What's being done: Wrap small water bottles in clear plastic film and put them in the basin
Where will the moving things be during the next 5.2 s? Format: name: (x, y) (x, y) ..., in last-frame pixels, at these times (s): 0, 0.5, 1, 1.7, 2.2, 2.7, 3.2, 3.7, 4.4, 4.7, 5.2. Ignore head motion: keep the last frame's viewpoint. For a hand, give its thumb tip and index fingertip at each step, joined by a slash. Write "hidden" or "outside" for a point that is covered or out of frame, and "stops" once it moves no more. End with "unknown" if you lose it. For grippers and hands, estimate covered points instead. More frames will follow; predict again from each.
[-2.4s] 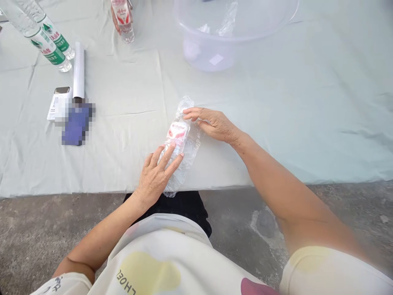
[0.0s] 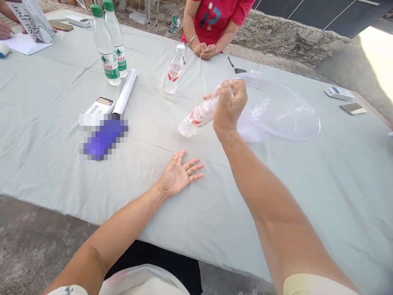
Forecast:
small water bottle with red label: (200, 116) (195, 85) (217, 72) (217, 72) (217, 72) (217, 72) (217, 72) (217, 72) hidden hidden hidden
small water bottle with red label: (175, 70) (175, 70) (175, 70) (166, 109) (167, 104) stops
sheet of clear plastic film: (200, 116) (195, 85) (218, 69) (218, 69) (218, 69) (218, 69) (218, 69) (218, 69) hidden hidden hidden
sheet of clear plastic film: hidden hidden hidden hidden (251, 108) (257, 93) (196, 157) (206, 175) (217, 201) (205, 179) (203, 175)
left hand: (176, 149)/(186, 149) (190, 157)/(197, 158) (193, 157)/(198, 158) (194, 159)/(199, 159) (194, 160)/(199, 160) (195, 161)/(199, 161) (193, 160)/(187, 152) (197, 166)/(190, 165) (206, 176)/(211, 191) (211, 191)/(201, 189) (203, 172)/(188, 176)
right hand: (227, 79)/(214, 83) (195, 65)/(203, 63) unknown

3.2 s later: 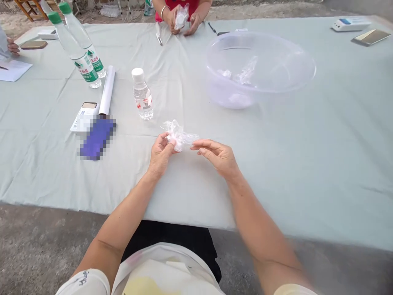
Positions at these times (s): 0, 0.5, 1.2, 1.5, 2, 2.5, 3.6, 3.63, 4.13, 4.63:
sheet of clear plastic film: (178, 136) (191, 150) (201, 170) (189, 154) (187, 151) (186, 156) (195, 143) (195, 144) (195, 150) (197, 148)
left hand: (177, 140)/(172, 134) (182, 144)/(177, 145) (187, 150)/(200, 165) (198, 164)/(190, 165) (187, 149)/(177, 156) (189, 150)/(178, 156) (162, 144)/(157, 139) (160, 144)/(156, 140) (193, 163)/(198, 156) (185, 177)/(185, 149)
right hand: (199, 149)/(193, 145) (198, 148)/(197, 144) (224, 144)/(218, 146) (223, 135)/(216, 133) (192, 150)/(197, 156) (191, 154)/(191, 153) (230, 140)/(234, 138) (232, 140)/(235, 138) (223, 141)/(222, 143) (267, 138)/(262, 135)

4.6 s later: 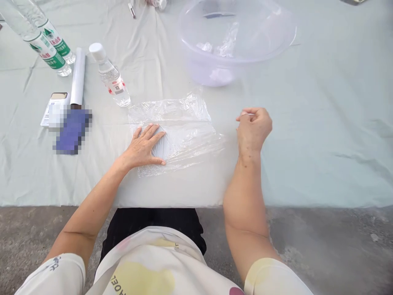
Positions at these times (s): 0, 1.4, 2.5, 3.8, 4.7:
small water bottle with red label: (112, 77) (111, 73) (146, 136) (147, 149) (178, 133)
left hand: (166, 163)/(166, 135) (122, 86)/(109, 80) (129, 142)/(122, 152) (153, 168)/(153, 157) (219, 179)/(222, 155)
right hand: (243, 115)/(239, 113) (159, 152)/(161, 127) (163, 136)/(157, 127) (120, 143)/(138, 142) (191, 127)/(187, 116)

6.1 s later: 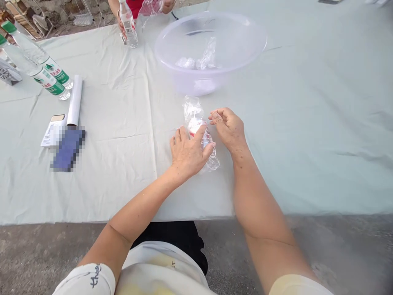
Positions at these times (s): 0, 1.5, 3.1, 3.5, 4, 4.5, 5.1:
small water bottle with red label: (200, 134) (133, 135) (129, 72) stops
sheet of clear plastic film: (199, 133) (134, 137) (129, 71) stops
sheet of clear plastic film: (204, 85) (204, 85) hidden (155, 135) (162, 147) (153, 142) (140, 143)
left hand: (211, 143)/(204, 127) (114, 135)/(136, 135) (146, 137)/(152, 136) (138, 136)/(147, 135) (139, 136)/(140, 140) (153, 142)/(149, 146) (127, 132)/(125, 140)
right hand: (211, 112)/(210, 117) (99, 126)/(106, 106) unknown

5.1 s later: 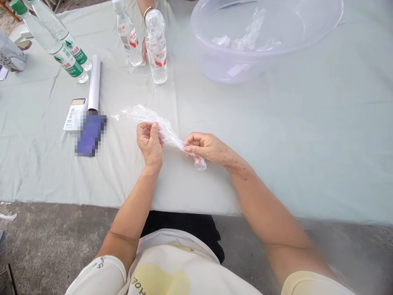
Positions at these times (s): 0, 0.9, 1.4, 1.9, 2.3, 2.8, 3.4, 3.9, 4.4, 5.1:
small water bottle with red label: (128, 34) (128, 34) (128, 34) (128, 34) (128, 34) (125, 27) (138, 81) (178, 119) (172, 125) (172, 125)
sheet of clear plastic film: (165, 133) (181, 128) (195, 125) (186, 134) (204, 124) (202, 122) (200, 122) (201, 123) (204, 124) (199, 133)
left hand: (156, 119)/(152, 128) (187, 135)/(176, 127) (160, 138)/(156, 133) (172, 142)/(175, 133) (160, 131)/(161, 118) (138, 42)/(120, 27) (136, 79)/(133, 87) (181, 117)/(171, 126) (158, 123)/(149, 135) (153, 157)/(153, 161)
right hand: (183, 149)/(186, 150) (192, 129)/(193, 134) (232, 113)/(230, 116) (217, 119)/(212, 119) (249, 108)/(245, 108) (249, 107)/(240, 108) (238, 111)/(236, 111) (235, 113)/(234, 113) (239, 116)/(236, 116) (233, 129)/(231, 129)

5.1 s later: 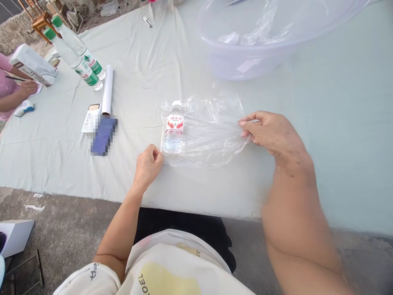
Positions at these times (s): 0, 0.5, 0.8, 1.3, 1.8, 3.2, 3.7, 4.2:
small water bottle with red label: (174, 128) (174, 128) (167, 141) (167, 138) (168, 137) (203, 149) (219, 157) (242, 164)
sheet of clear plastic film: (204, 131) (195, 145) (192, 150) (196, 145) (193, 147) (218, 145) (230, 157) (245, 160)
left hand: (159, 155)/(159, 160) (151, 160)/(150, 160) (150, 160)/(150, 160) (162, 158)/(155, 160) (164, 159)/(158, 159) (216, 200)/(217, 195) (245, 228)/(247, 214) (229, 189)/(215, 167)
right hand: (242, 127)/(240, 127) (229, 102)/(221, 101) (174, 127)/(161, 133) (192, 115)/(187, 111) (175, 109)/(164, 114) (225, 166)/(216, 151) (265, 201)/(251, 203) (280, 158)/(266, 150)

